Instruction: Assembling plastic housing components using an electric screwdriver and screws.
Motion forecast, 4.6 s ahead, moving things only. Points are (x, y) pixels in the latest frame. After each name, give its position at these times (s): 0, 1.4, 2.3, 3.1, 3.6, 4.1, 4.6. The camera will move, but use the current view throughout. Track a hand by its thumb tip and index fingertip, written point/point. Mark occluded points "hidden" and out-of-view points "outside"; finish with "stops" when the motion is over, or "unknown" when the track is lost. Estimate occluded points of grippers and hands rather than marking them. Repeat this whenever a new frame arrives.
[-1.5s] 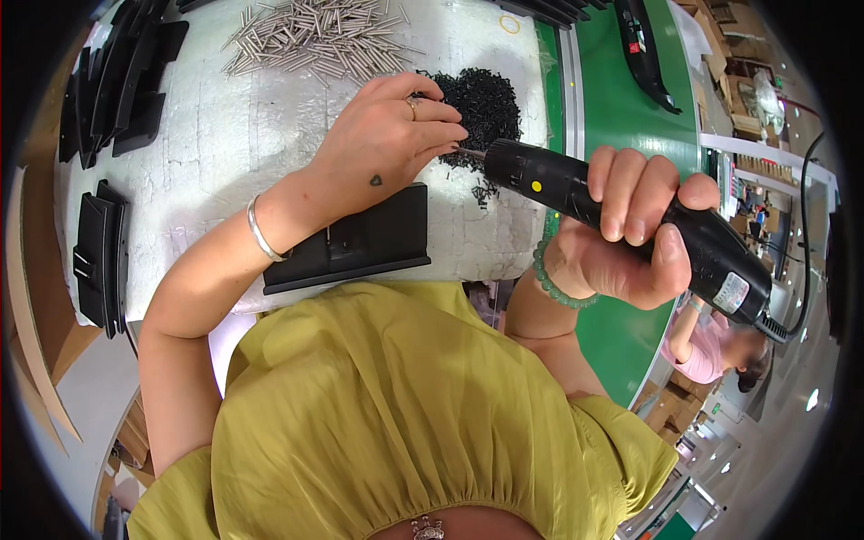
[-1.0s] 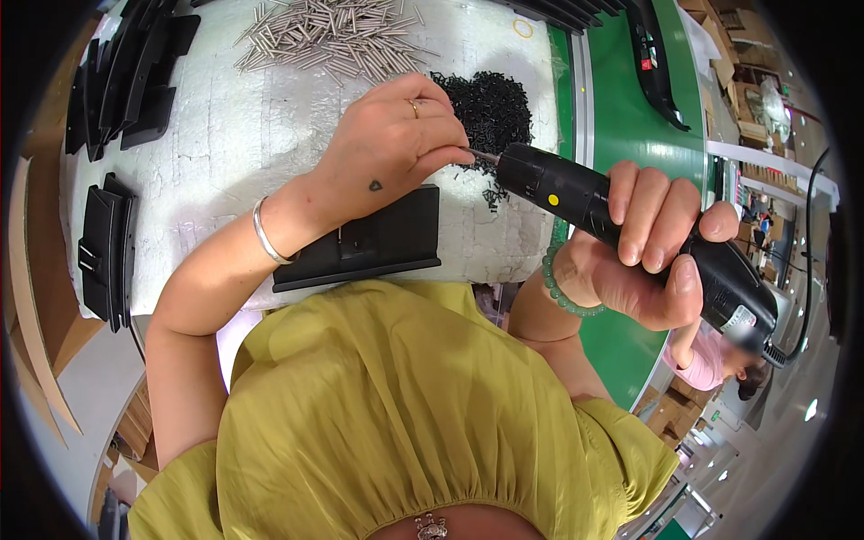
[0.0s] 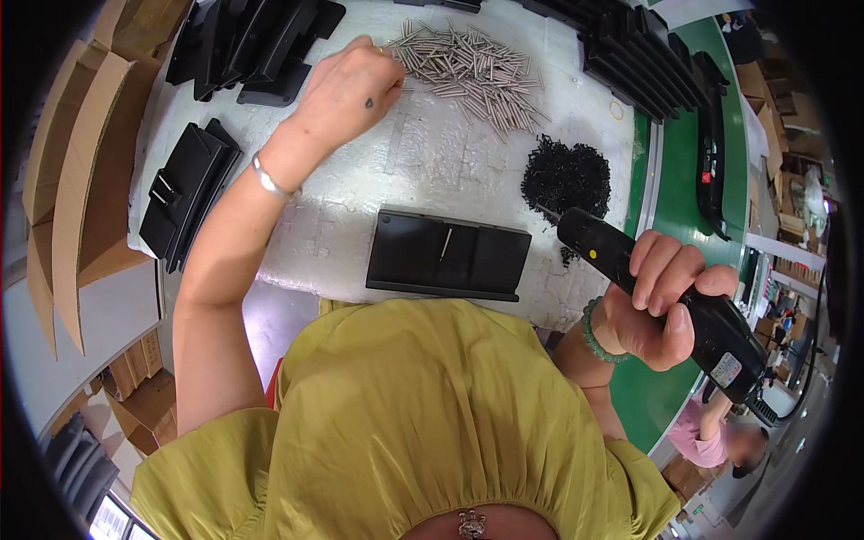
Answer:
black electric screwdriver: (661, 294) (614, 309) (584, 292) (661, 271) (672, 317) (667, 348) (659, 348)
black plastic housing panel: (448, 256) (461, 262) (464, 262) (477, 261) (459, 269) stops
metal screwdriver bit: (548, 212) (491, 240) hidden (558, 234) (566, 247) (563, 268) (551, 259)
left hand: (389, 90)/(394, 81) (446, 233)/(454, 230) (456, 247)/(450, 248) (473, 229)/(473, 224) (530, 238)/(540, 229) (529, 266)/(536, 253) (510, 243)/(526, 231)
right hand: (678, 323)/(711, 282) (607, 340)/(644, 290) (542, 313)/(582, 269) (655, 258)/(678, 230) (702, 366)/(734, 325) (698, 419)/(729, 391) (683, 424)/(719, 395)

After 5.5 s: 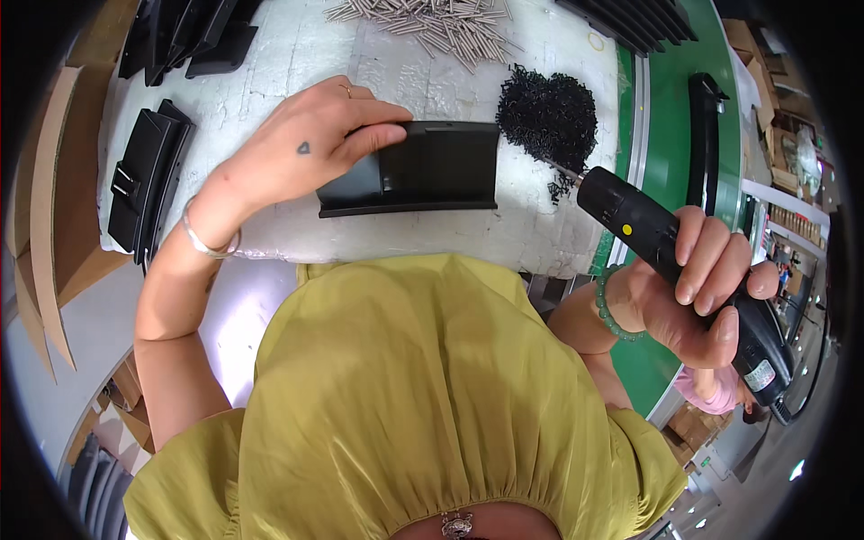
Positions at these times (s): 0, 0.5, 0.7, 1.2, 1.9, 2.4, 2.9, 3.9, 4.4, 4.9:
black electric screwdriver: (689, 270) (695, 264) (696, 272) (684, 254) (574, 177) (510, 175) (565, 178) (694, 245) (716, 254) (716, 251)
black plastic housing panel: (409, 170) (408, 183) (408, 183) (408, 183) (410, 189) (410, 194) (405, 194) (426, 207) stops
metal screwdriver bit: (563, 170) (570, 164) (563, 165) (545, 166) (383, 133) hidden hidden hidden (611, 159) (601, 148)
small metal spring: hidden hidden hidden (386, 83) (391, 150) (394, 151) hidden hidden (416, 189) (416, 189)
left hand: (392, 163)/(401, 124) (398, 111)/(402, 78) (409, 38)/(410, 29) (389, 88)/(387, 79) (376, 164)/(384, 153) (385, 172)/(390, 159) (407, 184)/(392, 175) (490, 176)/(516, 150) (555, 151)/(561, 134) (564, 156)/(559, 129)
right hand: (725, 332)/(762, 294) (715, 305)/(748, 266) (709, 306)/(743, 268) (703, 302)/(736, 253) (558, 223)/(590, 135) (451, 232)/(499, 140) (432, 194)/(457, 106) (705, 245)/(730, 211) (737, 283)/(772, 251) (741, 298)/(782, 260)

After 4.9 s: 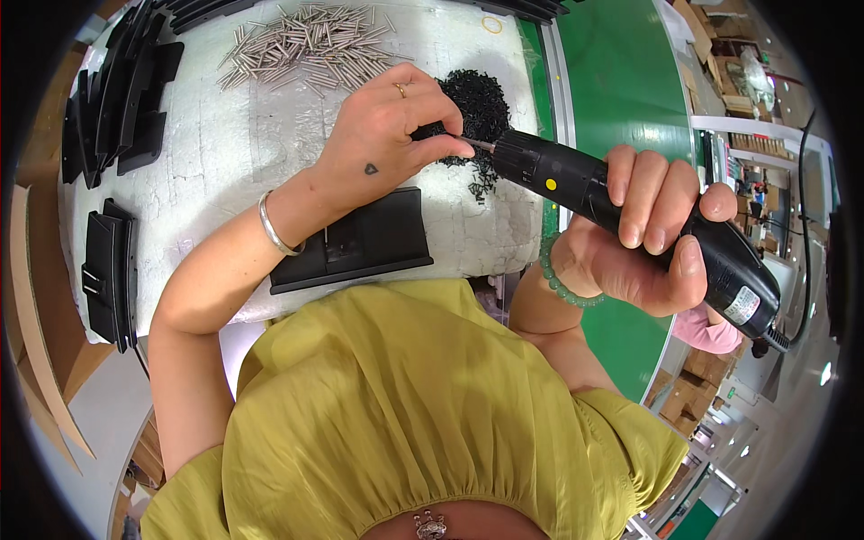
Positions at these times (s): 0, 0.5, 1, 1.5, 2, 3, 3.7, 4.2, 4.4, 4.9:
black electric screwdriver: (645, 213) (616, 199) (600, 205) (484, 275) (455, 274) (393, 271) (365, 251) (500, 218) (607, 184) (596, 173)
black plastic housing panel: (351, 243) (351, 243) (351, 243) (360, 246) (362, 247) (366, 249) (365, 250) (365, 241) (350, 238) (74, 289)
metal screwdriver bit: (478, 143) (443, 134) (417, 145) (324, 226) (309, 224) (282, 220) (278, 217) (350, 208) (423, 162) (438, 190)
small metal spring: (325, 236) (325, 236) (325, 236) hidden hidden hidden hidden hidden hidden (80, 319)
small metal spring: hidden hidden hidden (346, 208) (347, 209) (352, 209) hidden hidden hidden (70, 307)
left hand: (465, 154)/(452, 129) (379, 120)/(384, 71) (238, 81)/(233, 74) (333, 219)/(335, 211) (337, 218)/(333, 212) (345, 219)/(335, 226) (345, 225)/(338, 224) (355, 227)/(342, 221) (357, 246)/(364, 185) (51, 327)/(68, 247)
right hand: (691, 257)/(733, 200) (663, 245)/(701, 189) (647, 250)/(687, 184) (499, 344)/(536, 268) unknown

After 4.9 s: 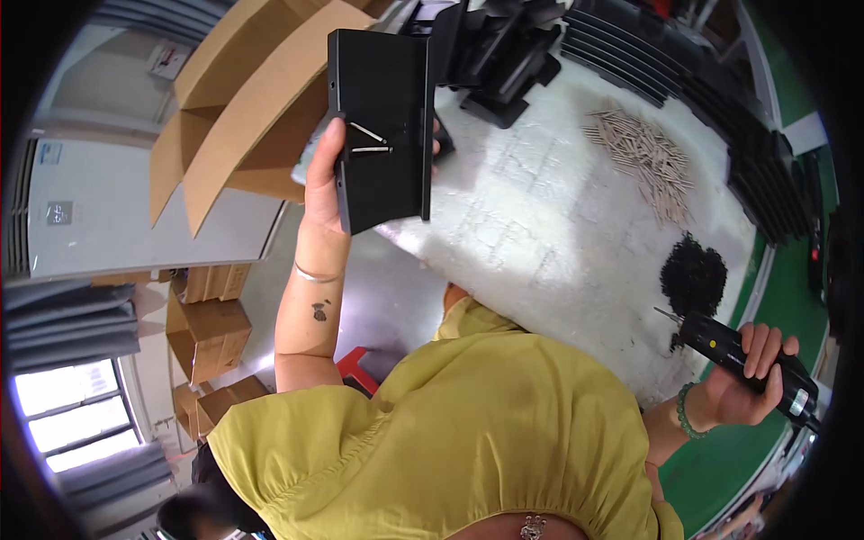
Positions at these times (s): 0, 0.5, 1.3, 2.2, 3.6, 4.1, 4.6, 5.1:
black electric screwdriver: (749, 362) (754, 352) (760, 336) (748, 514) (792, 446) hidden (765, 391) (720, 161)
black plastic housing panel: (383, 128) (383, 134) (369, 119) (745, 395) (705, 472) stops
stack of black housing panels: (439, 139) (439, 139) (391, 135) (739, 406) (716, 466) stops
metal screwdriver bit: (667, 315) (677, 305) (692, 288) (746, 457) (792, 394) (805, 353) (747, 271) outside
left hand: (338, 121)/(405, 99) (392, 192)/(370, 110) (348, 169)/(344, 123) (730, 388)/(747, 402) (795, 390)/(793, 388) (809, 348)/(804, 357) (658, 240)/(658, 271) (695, 10)/(701, 3)

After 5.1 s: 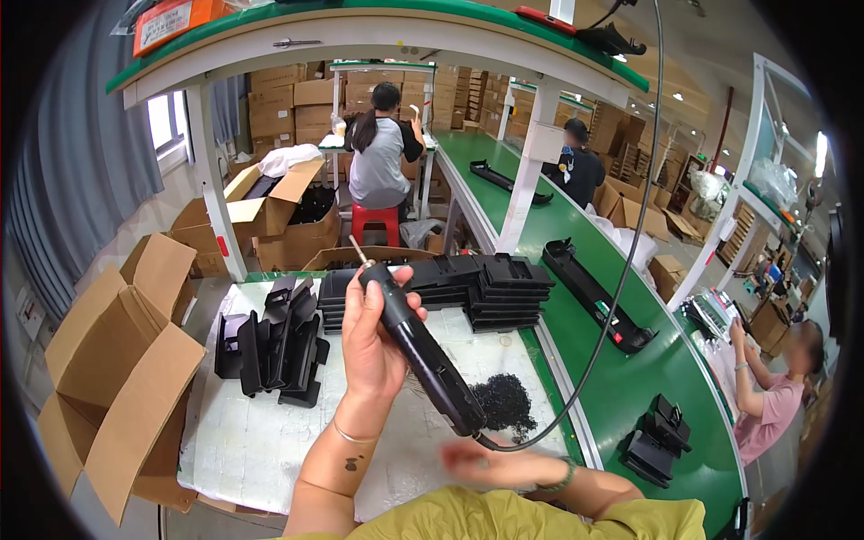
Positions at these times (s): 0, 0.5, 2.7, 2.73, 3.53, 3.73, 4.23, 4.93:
black electric screwdriver: (419, 348) (428, 360) (405, 330) (406, 328) (407, 332) (410, 334) (398, 325) (403, 328)
metal screwdriver bit: (358, 250) (393, 294) hidden hidden hidden hidden hidden hidden
metal screwdriver bit: hidden hidden (388, 85) (384, 88) (312, 201) (308, 212) (360, 266) (380, 279)
left hand: (364, 284)/(372, 266) (436, 344)/(400, 309) (408, 316)/(379, 287) (407, 316)/(379, 288) (415, 320)/(384, 289) stops
right hand: (460, 473)/(448, 451) (406, 309)/(397, 292) (406, 85)/(406, 86) (396, 92)/(396, 91) (318, 193)/(315, 186) (316, 182)/(311, 189) (341, 238)/(351, 251) (371, 261)/(379, 273)

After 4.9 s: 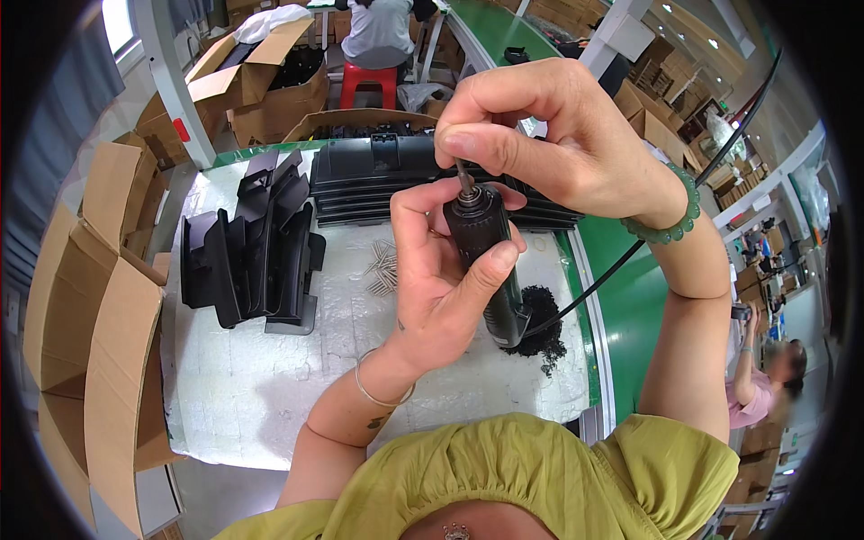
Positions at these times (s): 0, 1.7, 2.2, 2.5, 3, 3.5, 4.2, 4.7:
black electric screwdriver: (489, 263) (603, 346) (604, 335) (619, 342) (612, 346) (620, 358) (620, 363) (621, 356)
metal screwdriver bit: (464, 177) (514, 384) (514, 378) (526, 375) (519, 367) (538, 380) (537, 389) (541, 383)
notched black plastic panel: hidden (224, 273) (224, 273) (224, 273) (224, 273) (216, 280) (413, 402) (413, 402)
black plastic housing panel: hidden hidden (211, 280) (211, 280) (211, 280) (199, 263) (192, 251) (195, 261)
right hand: (456, 144)/(458, 164) (613, 335)/(624, 290) (612, 331)/(618, 281) (631, 331)/(641, 278) (625, 349)/(637, 286) (623, 354)/(635, 306) (625, 360)/(633, 316) (621, 351)/(627, 311)

